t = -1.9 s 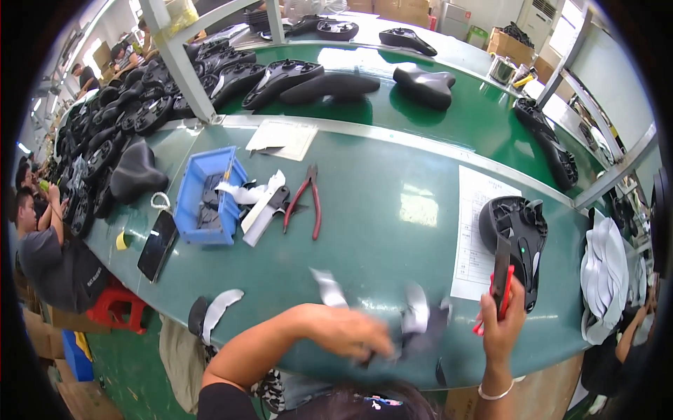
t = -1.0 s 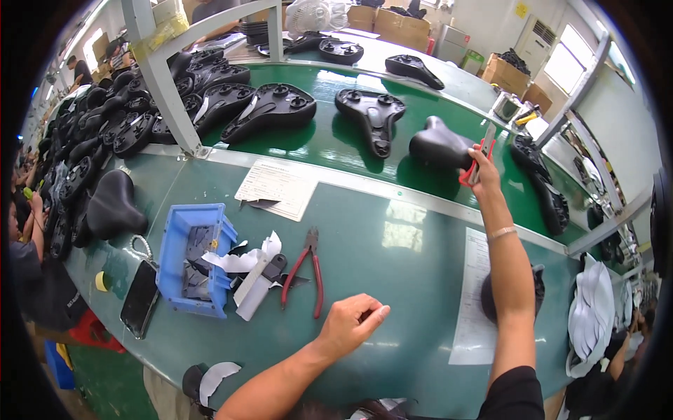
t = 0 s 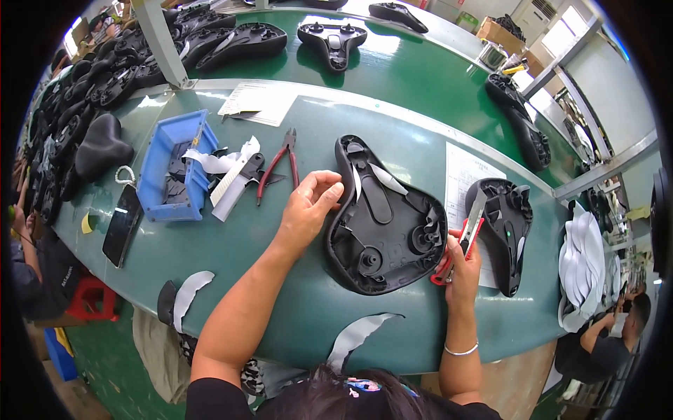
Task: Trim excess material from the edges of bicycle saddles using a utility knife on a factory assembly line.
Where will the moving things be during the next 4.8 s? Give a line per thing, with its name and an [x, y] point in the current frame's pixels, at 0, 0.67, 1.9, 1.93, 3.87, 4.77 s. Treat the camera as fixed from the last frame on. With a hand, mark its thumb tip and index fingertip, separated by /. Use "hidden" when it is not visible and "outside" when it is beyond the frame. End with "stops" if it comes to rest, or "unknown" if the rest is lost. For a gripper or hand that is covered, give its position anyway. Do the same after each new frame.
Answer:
red utility knife: [465, 239] [460, 239] [428, 267] [435, 268] [406, 308] [391, 275]
wide black bicycle saddle: [381, 223] [380, 223] [312, 254] [313, 260] [339, 303] [337, 314]
left hand: [337, 185]/[339, 180] [339, 188]/[339, 183] [302, 212]/[294, 199] [296, 213]/[289, 199] [301, 209]/[317, 215] [339, 261]/[308, 236]
right hand: [450, 239]/[450, 232] [445, 242]/[448, 231] [394, 290]/[430, 247] [392, 287]/[430, 244] [411, 331]/[414, 298] [398, 296]/[410, 258]

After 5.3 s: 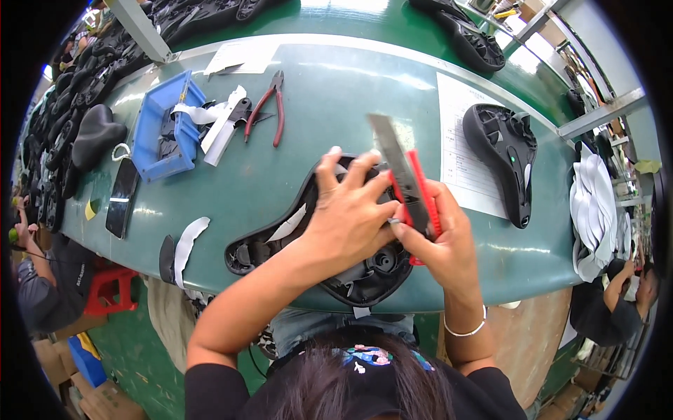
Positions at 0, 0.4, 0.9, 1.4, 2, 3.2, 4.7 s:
red utility knife: [410, 189] [420, 223] [397, 215] [422, 253] [471, 256] [436, 192] [469, 226]
wide black bicycle saddle: [331, 239] [332, 234] [341, 268] [340, 272] [337, 276] [325, 239] [342, 248]
thin black and white trim strip: hidden hidden [251, 229] [255, 201] [260, 171] stops
wide white trim strip: hidden hidden [293, 284] [293, 284] [293, 284] [304, 248] [318, 206]
left hand: [391, 227]/[389, 205] [382, 187]/[367, 190] [267, 204]/[293, 222] [327, 206]/[317, 184] [330, 223]/[325, 211] [352, 203]/[333, 196] [325, 150]/[297, 151]
right hand: [404, 227]/[413, 182] [438, 259]/[432, 221] [439, 239]/[413, 208] [446, 282]/[431, 244] [435, 289]/[445, 236] [440, 216]/[441, 173] [455, 254]/[475, 214]

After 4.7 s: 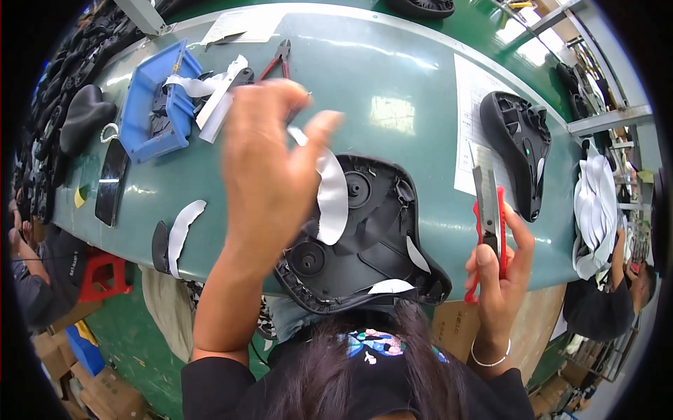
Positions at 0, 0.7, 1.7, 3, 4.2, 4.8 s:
red utility knife: [489, 218] [420, 205] [576, 191] outside [440, 220] [429, 205]
wide black bicycle saddle: [357, 239] [356, 252] [355, 141] outside stops
black bicycle saddle with green sticker: hidden hidden outside outside [380, 126] [366, 147]
wide white trim strip: [331, 191] hidden [303, 105] [209, 29] stops
left hand: [341, 126]/[307, 126] [391, 198]/[368, 203] [301, 97]/[314, 106] [401, 94]/[395, 102] [331, 95]/[327, 95] [396, 185]/[394, 182]
right hand: [474, 247]/[496, 206] [445, 251]/[439, 207] [536, 186]/[548, 173] outside [441, 223]/[455, 204] [450, 228]/[437, 199]

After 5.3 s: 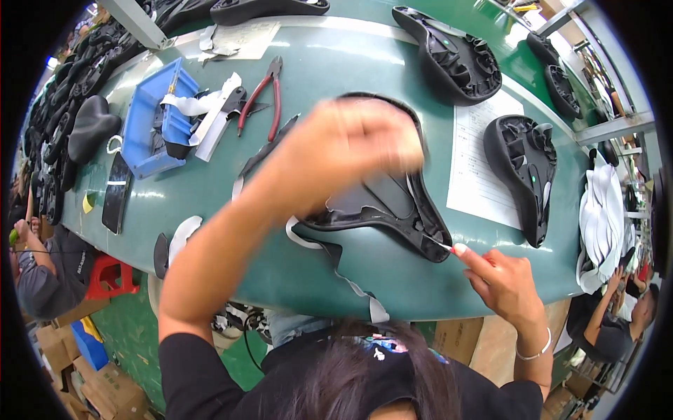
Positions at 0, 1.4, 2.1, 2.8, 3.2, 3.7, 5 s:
red utility knife: [450, 249] [420, 246] [409, 198] [407, 195] [406, 202] [442, 241] [443, 225]
black bicycle saddle with green sticker: [373, 184] [330, 234] [315, 201] [318, 198] [313, 167] [313, 167] [356, 226]
left hand: [412, 172]/[413, 171] [360, 183]/[342, 207] [383, 156]/[361, 160] [377, 149]/[365, 136] [288, 60]/[296, 91] [44, 211]/[50, 171] [352, 293]/[337, 249]
right hand: [473, 273]/[462, 243] [439, 288]/[423, 247] [413, 231]/[412, 185] [422, 223]/[419, 183] [435, 227]/[422, 193] [460, 275]/[441, 240] [436, 247]/[470, 203]

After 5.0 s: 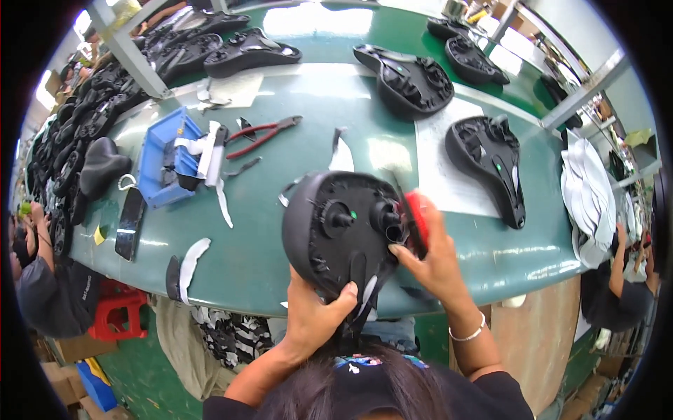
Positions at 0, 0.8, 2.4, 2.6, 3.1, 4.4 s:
red utility knife: [413, 218] [484, 76] [423, 240] [366, 222] [391, 197] [388, 207]
black bicycle saddle with green sticker: [345, 241] [297, 29] stops
black bicycle saddle with green sticker: [473, 61] [468, 59] [299, 243] [301, 249] [314, 250] [365, 276]
left hand: [343, 287]/[327, 252] [364, 140]/[360, 132] [259, 203]/[261, 198] [258, 209]/[258, 200] [351, 197]/[334, 205] [234, 276]/[276, 310]
right hand: [413, 239]/[431, 194] [469, 71]/[473, 68] [402, 271]/[416, 229] [367, 233]/[376, 183] [388, 225]/[400, 179] [407, 213]/[378, 205]

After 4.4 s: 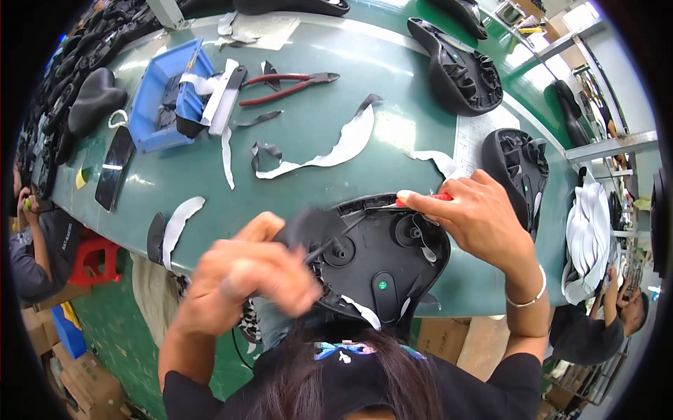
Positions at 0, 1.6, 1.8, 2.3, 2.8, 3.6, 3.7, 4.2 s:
red utility knife: [421, 201] [464, 282] [486, 248] [513, 42] [439, 5] [457, 236] [461, 222] [414, 231]
black bicycle saddle with green sticker: [373, 262] [373, 262] [354, 230] outside outside outside outside hidden
black bicycle saddle with green sticker: [463, 14] [463, 14] [463, 14] [463, 14] outside [378, 162] [357, 158] [352, 161]
left hand: [243, 274]/[286, 309] [336, 200]/[331, 173] [332, 153]/[320, 143] [395, 136]/[385, 134] [380, 116]/[367, 125] [377, 154]/[360, 149] [413, 186]/[391, 175] [395, 194]/[381, 195]
right hand: [439, 212]/[411, 196] [443, 295]/[455, 275] [478, 253]/[484, 237] [493, 48]/[503, 46] [422, 7]/[430, 6] [432, 248]/[444, 230] [440, 243]/[453, 222] [423, 266]/[428, 221]

